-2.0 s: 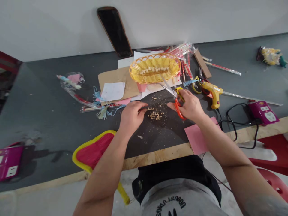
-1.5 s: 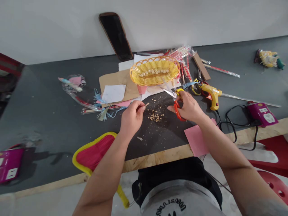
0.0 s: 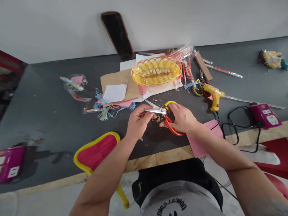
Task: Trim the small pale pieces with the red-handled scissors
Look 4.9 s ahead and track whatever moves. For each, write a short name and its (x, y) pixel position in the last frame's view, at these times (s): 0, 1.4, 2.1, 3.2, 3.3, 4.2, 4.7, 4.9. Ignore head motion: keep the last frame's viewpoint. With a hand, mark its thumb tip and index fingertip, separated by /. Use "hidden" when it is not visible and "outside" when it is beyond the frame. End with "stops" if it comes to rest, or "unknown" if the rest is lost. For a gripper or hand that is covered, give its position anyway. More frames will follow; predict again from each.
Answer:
thin pale wooden stick: (153, 110) (154, 110) (154, 117) (155, 118) (155, 118) (154, 110) stops

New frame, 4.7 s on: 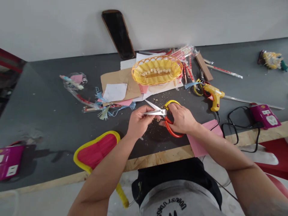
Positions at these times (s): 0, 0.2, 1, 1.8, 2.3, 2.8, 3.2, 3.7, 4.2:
thin pale wooden stick: (154, 110) (155, 111) (156, 117) (156, 117) (156, 118) (154, 110) (156, 118) (154, 109) (156, 118)

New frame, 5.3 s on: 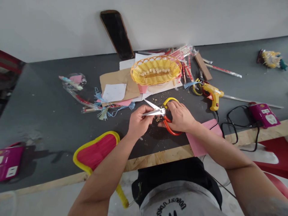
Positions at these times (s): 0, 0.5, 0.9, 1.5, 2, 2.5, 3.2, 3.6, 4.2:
thin pale wooden stick: (153, 110) (153, 111) (153, 111) (154, 116) (154, 117) (154, 111) stops

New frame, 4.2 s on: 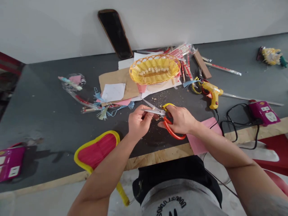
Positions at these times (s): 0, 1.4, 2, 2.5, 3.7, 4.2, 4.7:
red and yellow handled scissors: (164, 113) (165, 114) (165, 112) (171, 101) (174, 104) (177, 101) (177, 101)
thin pale wooden stick: (152, 109) (153, 110) (153, 109) (152, 109) (155, 108) (157, 113) (153, 112)
left hand: (155, 111)/(154, 114) (155, 111)/(156, 116) (155, 111)/(154, 113) (153, 108)/(152, 107) (154, 109)/(155, 109) (156, 112)/(158, 115) (156, 112)/(157, 109)
right hand: (158, 122)/(166, 115) (159, 123)/(167, 116) (160, 122)/(167, 112) (166, 109)/(173, 98) (174, 100)/(173, 96) (158, 110)/(162, 114) (159, 108)/(159, 110)

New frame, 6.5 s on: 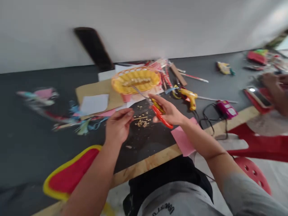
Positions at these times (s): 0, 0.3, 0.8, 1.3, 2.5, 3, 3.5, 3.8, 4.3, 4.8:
red and yellow handled scissors: (153, 104) (147, 114) (145, 117) (145, 117) (145, 116) (146, 116) (145, 116) (146, 117) (150, 114) (153, 108)
left hand: (134, 113)/(129, 110) (132, 113)/(128, 111) (134, 114)/(127, 111) (135, 115)/(123, 114) (134, 114)/(123, 110) (133, 114)/(122, 112) (133, 114)/(123, 112) (134, 114)/(123, 112) (134, 113)/(130, 110) (139, 120)/(145, 119)
right hand: (150, 122)/(147, 97) (147, 127)/(143, 108) (145, 131)/(141, 112) (145, 131)/(140, 112) (144, 126)/(142, 110) (147, 124)/(143, 111) (143, 128)/(142, 111) (144, 128)/(142, 112) (146, 121)/(146, 108) (149, 114)/(149, 102)

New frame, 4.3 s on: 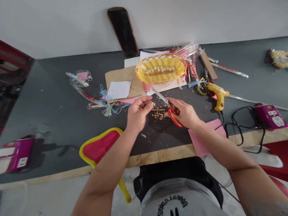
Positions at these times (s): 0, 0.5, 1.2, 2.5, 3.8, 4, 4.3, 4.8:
red and yellow handled scissors: (170, 107) (174, 101) (178, 98) (167, 108) stops
left hand: (154, 104)/(150, 100) (157, 111)/(163, 111) (151, 106)/(153, 108) (154, 105)/(155, 109) (154, 106)/(155, 104) stops
right hand: (164, 114)/(165, 100) (169, 107)/(170, 94) (172, 104)/(174, 92) (163, 117)/(164, 102) (163, 119)/(163, 103) stops

